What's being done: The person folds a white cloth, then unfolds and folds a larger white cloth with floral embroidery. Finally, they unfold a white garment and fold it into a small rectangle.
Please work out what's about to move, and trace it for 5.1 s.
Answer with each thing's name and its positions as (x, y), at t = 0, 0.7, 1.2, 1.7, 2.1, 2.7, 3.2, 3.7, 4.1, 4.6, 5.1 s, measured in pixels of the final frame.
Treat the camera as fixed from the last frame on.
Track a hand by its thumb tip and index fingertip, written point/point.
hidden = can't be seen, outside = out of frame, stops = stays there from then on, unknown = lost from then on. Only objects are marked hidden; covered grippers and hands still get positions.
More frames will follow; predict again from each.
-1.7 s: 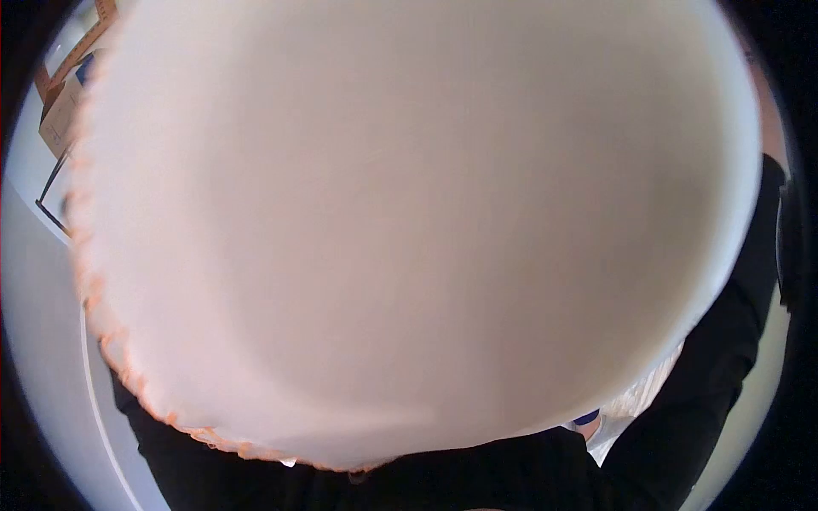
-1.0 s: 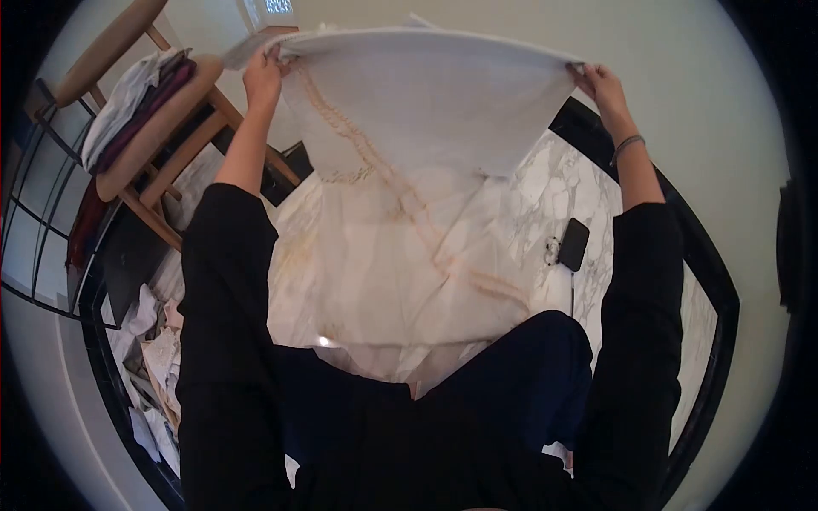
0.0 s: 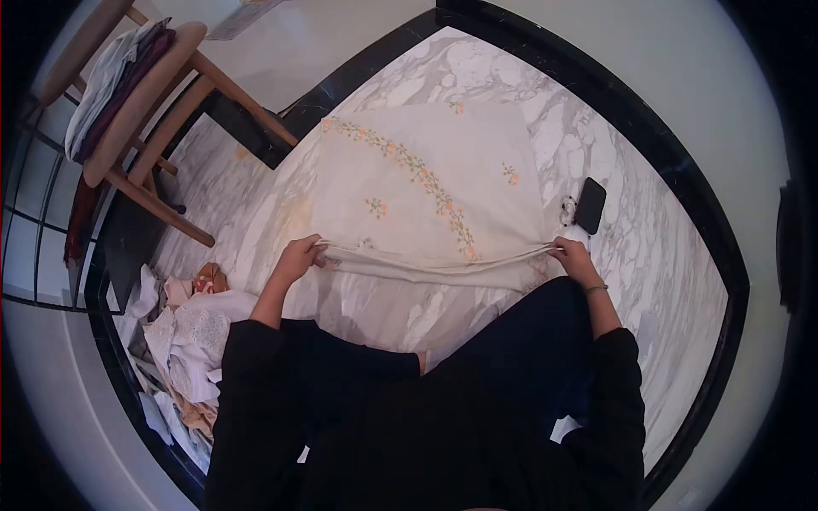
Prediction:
white cloth with floral embroidery: (428, 192) (428, 214) (432, 216) (424, 203) (412, 152) (423, 213) (431, 242) (428, 246) (426, 245) (438, 238) (438, 231)
left hand: (322, 244)/(324, 246) (325, 218)/(311, 219) (320, 182)/(331, 181) (251, 169)/(276, 165) (230, 159)/(245, 152) (335, 254)/(329, 254) (325, 242)/(307, 242) (335, 241)/(323, 232) (332, 225)/(326, 218) (338, 212)/(315, 198) (322, 199)/(317, 194)
right hand: (553, 248)/(555, 244) (552, 210)/(556, 212) (562, 190)/(548, 191) (620, 175)/(601, 171) (612, 154)/(591, 145) (536, 231)/(538, 230) (543, 234)/(558, 226) (537, 249)/(545, 239) (535, 212)/(549, 208) (549, 228)/(558, 224) (551, 221)/(562, 213)

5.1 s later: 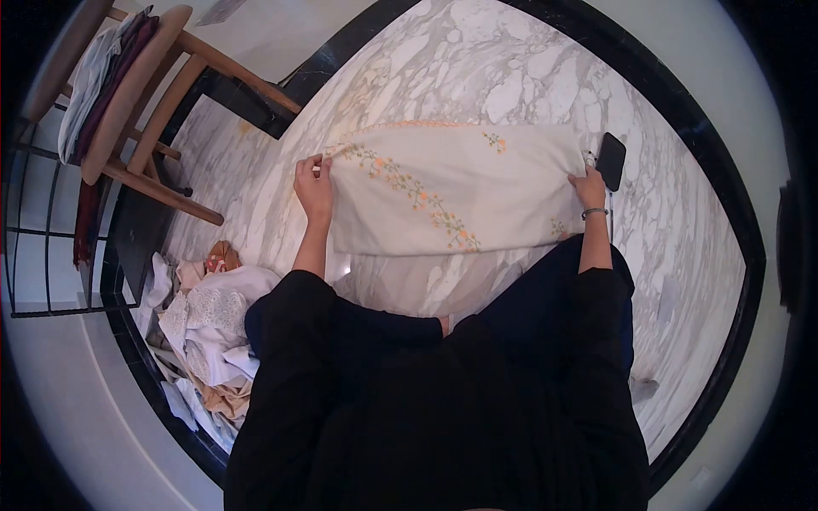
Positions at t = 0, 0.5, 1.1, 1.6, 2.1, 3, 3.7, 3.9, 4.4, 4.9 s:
white cloth with floral embroidery: (454, 188) (461, 184) (460, 172) (460, 169) (478, 174) (428, 185) (454, 194) (460, 190) (436, 194) (427, 197)
left hand: (329, 162)/(323, 158) (355, 200)/(330, 188) (356, 206)/(344, 197) (355, 216)/(338, 196) (378, 243)/(368, 207) (374, 242)/(376, 233) (375, 260)/(379, 264) (375, 260)/(377, 264) (376, 258)/(378, 263) (374, 244)/(374, 251)
right hand: (571, 177)/(582, 169) (565, 214)/(580, 206) (564, 196)/(568, 197) (568, 195)/(580, 195) (588, 182)/(587, 185) (400, 248)/(385, 228) (571, 154)/(550, 148) (597, 167)/(582, 157) (445, 167)/(439, 155) (397, 254)/(386, 232)

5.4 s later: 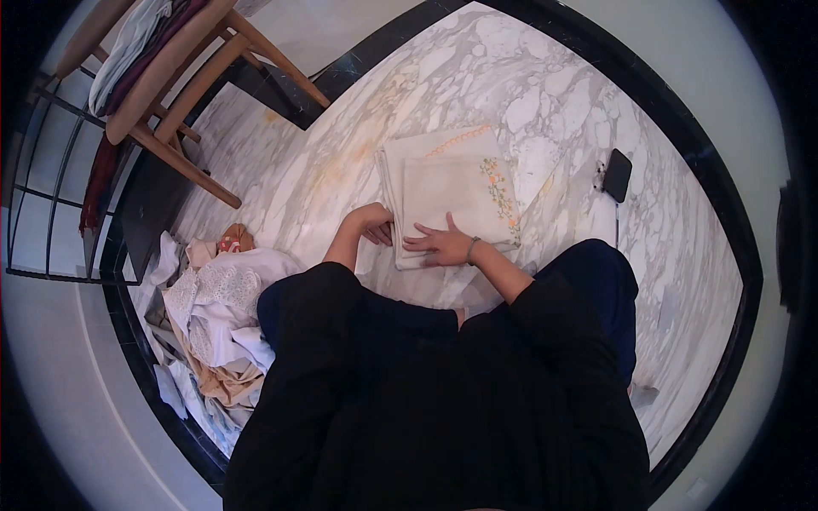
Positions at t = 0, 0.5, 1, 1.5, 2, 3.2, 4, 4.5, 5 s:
white cloth with floral embroidery: (451, 195) (448, 196) (436, 194) (438, 192) (434, 224) (383, 144) (118, 68) hidden hidden
left hand: (397, 219)/(394, 233) (406, 225)/(392, 232) (413, 217)/(399, 186) (409, 201)/(405, 194) (411, 210)/(412, 196) (317, 146)/(348, 142) (289, 156)/(297, 149) (288, 159)/(297, 149) (302, 161)/(309, 155)
right hand: (424, 262)/(406, 245) (500, 209)/(519, 186) (452, 202)/(464, 160) (410, 241)/(402, 201) (433, 210)/(438, 178) (441, 118)/(419, 115) (114, 49)/(128, 33) (102, 140)/(106, 126) (212, 289)/(206, 273)

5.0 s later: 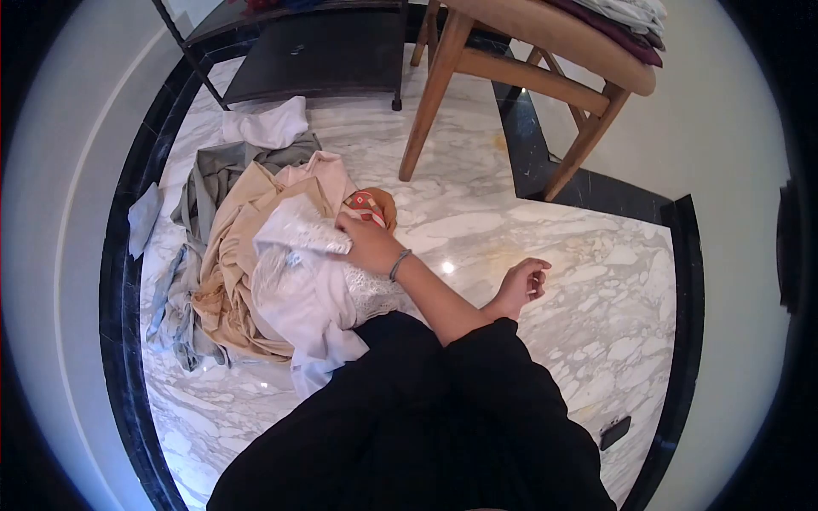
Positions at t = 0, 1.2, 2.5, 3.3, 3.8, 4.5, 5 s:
white garment with lace trim: (313, 281) (576, 382) (564, 351) (568, 351) stops
left hand: (532, 265)/(540, 268) (520, 341)/(516, 334) stops
right hand: (331, 256)/(339, 229) (718, 460)/(725, 449) (516, 375)/(570, 351) stops

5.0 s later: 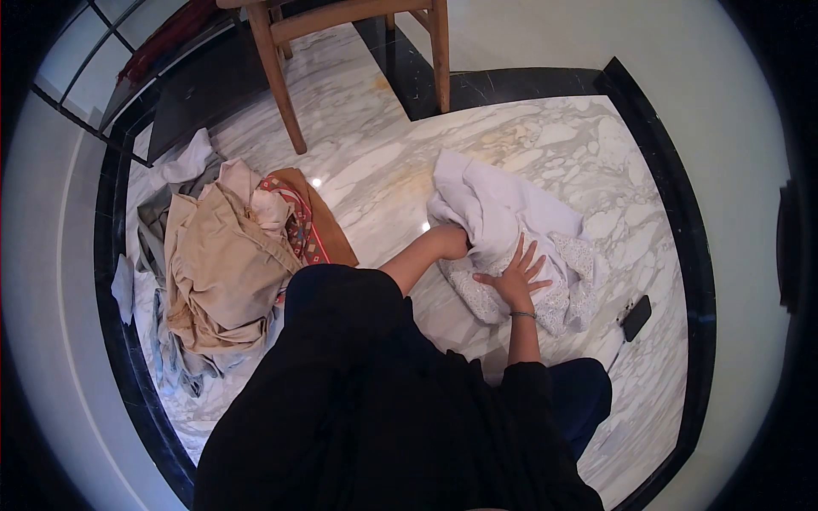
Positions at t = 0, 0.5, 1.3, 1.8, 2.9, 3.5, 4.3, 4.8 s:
white garment with lace trim: (513, 236) (513, 237) (272, 258) (284, 242) (312, 250) stops
white trousers with elastic waistband: (184, 161) (184, 161) (184, 161) (190, 155) (357, 233) (517, 308) (512, 310) (511, 303)
left hand: (463, 248)/(460, 248) (462, 249)/(460, 247) (175, 153)/(173, 144) (209, 181)/(200, 159) (257, 239)/(287, 247) (521, 268)/(507, 268) (501, 270)/(501, 261) (506, 252)/(516, 241)

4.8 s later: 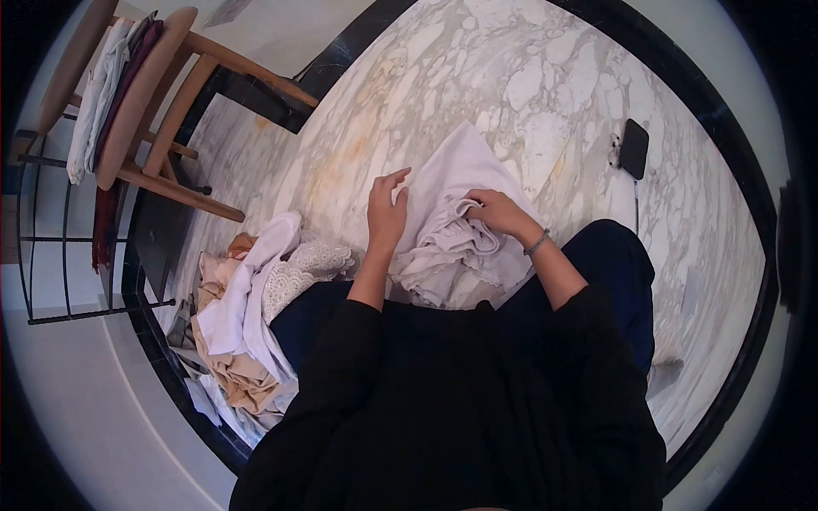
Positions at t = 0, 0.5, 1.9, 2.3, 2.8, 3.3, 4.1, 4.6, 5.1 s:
white trousers with elastic waistband: (463, 224) (464, 225) (461, 224) (462, 216) (510, 208) (443, 373) (403, 389) (443, 297) hidden
left hand: (406, 186)/(408, 170) (456, 227)/(456, 213) (437, 208)/(442, 199) (417, 188)/(415, 182) (321, 296)/(322, 273) (320, 380)/(320, 347) outside (303, 199)/(295, 200) unknown
right hand: (465, 214)/(463, 205) (474, 188)/(470, 192) (468, 184)/(459, 189) (489, 163)/(482, 171) (718, 207)/(707, 178) (412, 415)/(380, 340) (449, 338)/(445, 308) (527, 250)/(505, 253) unknown

